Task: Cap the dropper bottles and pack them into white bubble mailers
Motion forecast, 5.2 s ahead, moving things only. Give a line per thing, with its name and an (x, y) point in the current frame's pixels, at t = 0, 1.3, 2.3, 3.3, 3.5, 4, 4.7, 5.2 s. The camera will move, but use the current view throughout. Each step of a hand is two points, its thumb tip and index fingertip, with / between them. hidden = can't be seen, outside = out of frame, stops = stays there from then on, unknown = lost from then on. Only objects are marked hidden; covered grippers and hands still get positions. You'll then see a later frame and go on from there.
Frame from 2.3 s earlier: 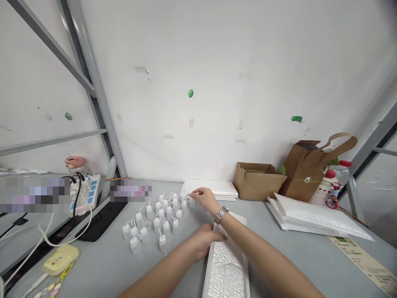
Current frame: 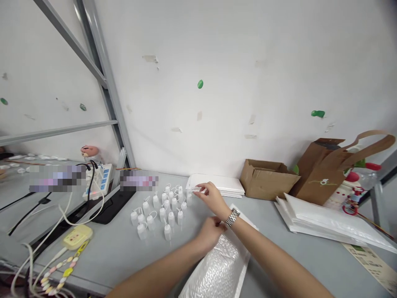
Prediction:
white bubble mailer: (220, 263) (222, 254) (224, 253) (219, 253) (218, 256) (218, 261) (222, 253) (229, 253)
small white dropper bottle: (189, 195) (243, 208) (245, 209) hidden hidden hidden hidden hidden
small white dropper bottle: (184, 208) (184, 208) (184, 208) (184, 208) (184, 208) (186, 207) (248, 207) (243, 215)
left hand: (229, 226)/(228, 227) (231, 215)/(233, 220) (234, 217)/(235, 219) (230, 214)/(232, 217) (230, 214)/(231, 217) (221, 197)/(227, 198) (230, 217)/(233, 227) (236, 219)/(238, 227)
right hand: (195, 193)/(195, 187) (249, 201)/(248, 208) (250, 200)/(249, 207) (235, 211)/(235, 221) (240, 209)/(237, 207) (185, 210)/(183, 204) (258, 203)/(255, 204) (249, 204)/(250, 214)

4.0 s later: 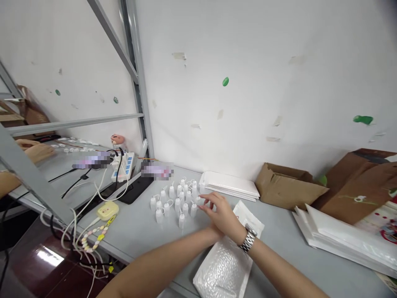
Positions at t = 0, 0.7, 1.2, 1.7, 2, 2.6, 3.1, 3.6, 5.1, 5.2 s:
white bubble mailer: (228, 257) (233, 250) (241, 251) (236, 250) (234, 248) (236, 250) (235, 249) (233, 250) (375, 231) (368, 231)
small white dropper bottle: (200, 201) (263, 211) (257, 219) hidden hidden hidden hidden hidden hidden hidden
left hand: (236, 196)/(242, 199) (244, 218)/(245, 228) (250, 221)/(252, 229) (247, 217)/(248, 223) (245, 214)/(246, 220) (248, 219)/(247, 229) (244, 213)/(244, 223) (242, 211)/(240, 222) (228, 203)/(234, 203) (227, 203)/(233, 203)
right hand: (200, 204)/(198, 198) (277, 209)/(272, 210) (265, 208)/(265, 218) (255, 215)/(252, 223) (256, 213)/(251, 221) (253, 217)/(255, 228) (261, 211)/(254, 213) (256, 217)/(247, 207) (361, 235)/(339, 220) (342, 231)/(322, 218)

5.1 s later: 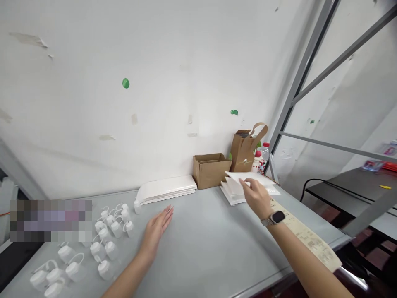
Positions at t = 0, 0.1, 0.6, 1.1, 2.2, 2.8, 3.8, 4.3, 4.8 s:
white bubble mailer: hidden hidden hidden hidden (173, 276) (196, 250) (190, 242) (183, 243) (183, 249)
white bubble mailer: (166, 187) (166, 187) (166, 187) (161, 187) (176, 224) (185, 205) (150, 189) stops
small white dropper bottle: (130, 228) (130, 228) (130, 228) (130, 228) (130, 228) (130, 228) (129, 230) (189, 203) (194, 204)
left hand: (166, 210)/(171, 207) (165, 211)/(171, 208) (173, 212)/(175, 212) (177, 214)/(177, 215) (169, 211)/(172, 214) (178, 219)/(175, 221) (168, 212)/(170, 208) (178, 217)/(178, 217) (185, 222)/(183, 218)
right hand: (247, 186)/(238, 181) (241, 187)/(232, 184) (212, 192)/(208, 185) (179, 187)/(178, 185) (165, 251)/(166, 227) (202, 179)/(204, 182) (125, 225)/(125, 227) (194, 198)/(193, 197) (201, 200)/(197, 199)

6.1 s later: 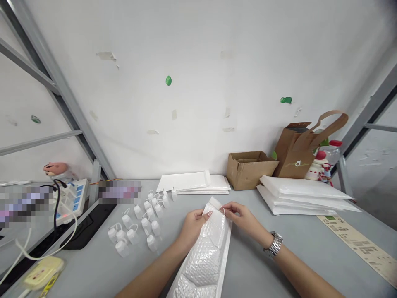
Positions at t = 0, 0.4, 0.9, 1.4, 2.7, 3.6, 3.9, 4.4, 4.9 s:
white bubble mailer: (205, 251) (204, 251) (205, 252) (206, 255) (209, 252) (203, 255) (208, 256) (206, 258) (204, 261)
small white dropper bottle: (174, 195) (174, 195) (174, 195) (174, 195) (224, 207) hidden hidden hidden hidden
small white dropper bottle: (152, 243) (152, 243) (152, 243) (152, 243) (152, 243) (152, 243) (152, 243) (152, 244) (188, 215)
right hand: (223, 209)/(221, 212) (226, 205)/(228, 219) (220, 209)/(231, 225) (220, 198)/(217, 194) (228, 200)/(228, 200) (217, 211)/(224, 224) (213, 205)/(213, 202) (146, 237)/(149, 232) (195, 207)/(194, 209)

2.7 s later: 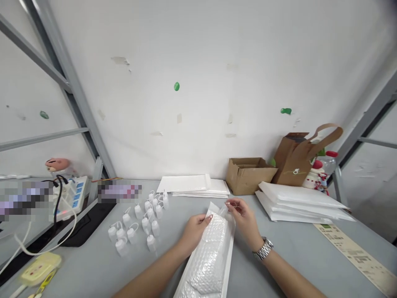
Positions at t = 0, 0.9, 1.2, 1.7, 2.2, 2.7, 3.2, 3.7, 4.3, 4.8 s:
white bubble mailer: (208, 255) (201, 258) (202, 261) (200, 263) (197, 266) (215, 250) (213, 252) (212, 252) (213, 249) (215, 256)
small white dropper bottle: (151, 243) (151, 243) (151, 243) (151, 244) (188, 217) (226, 212) (223, 216) hidden hidden hidden
left hand: (214, 216)/(217, 227) (212, 212)/(214, 224) (211, 211)/(213, 219) unknown
right hand: (228, 204)/(228, 204) (217, 214)/(224, 228) (214, 208)/(213, 205) (147, 236)/(149, 232) (197, 209)/(195, 211) (232, 203)/(231, 209) (222, 209)/(226, 215) (218, 215)/(224, 230) (223, 211)/(224, 222) (220, 216)/(215, 217)

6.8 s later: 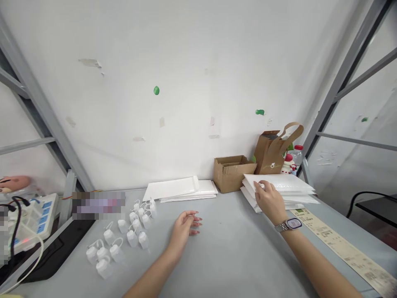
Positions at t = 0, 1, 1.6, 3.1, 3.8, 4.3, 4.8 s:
white bubble mailer: (172, 188) (175, 189) (230, 186) hidden (212, 247) (210, 254) (211, 253)
small white dropper bottle: (143, 241) (143, 241) (143, 241) (171, 223) (222, 205) (222, 207) (222, 203)
right hand: (259, 189)/(254, 183) (197, 184)/(200, 181) (268, 167)/(269, 172) (166, 212)/(168, 217) (229, 197)/(227, 201) (225, 195)/(225, 201) (233, 195)/(231, 198)

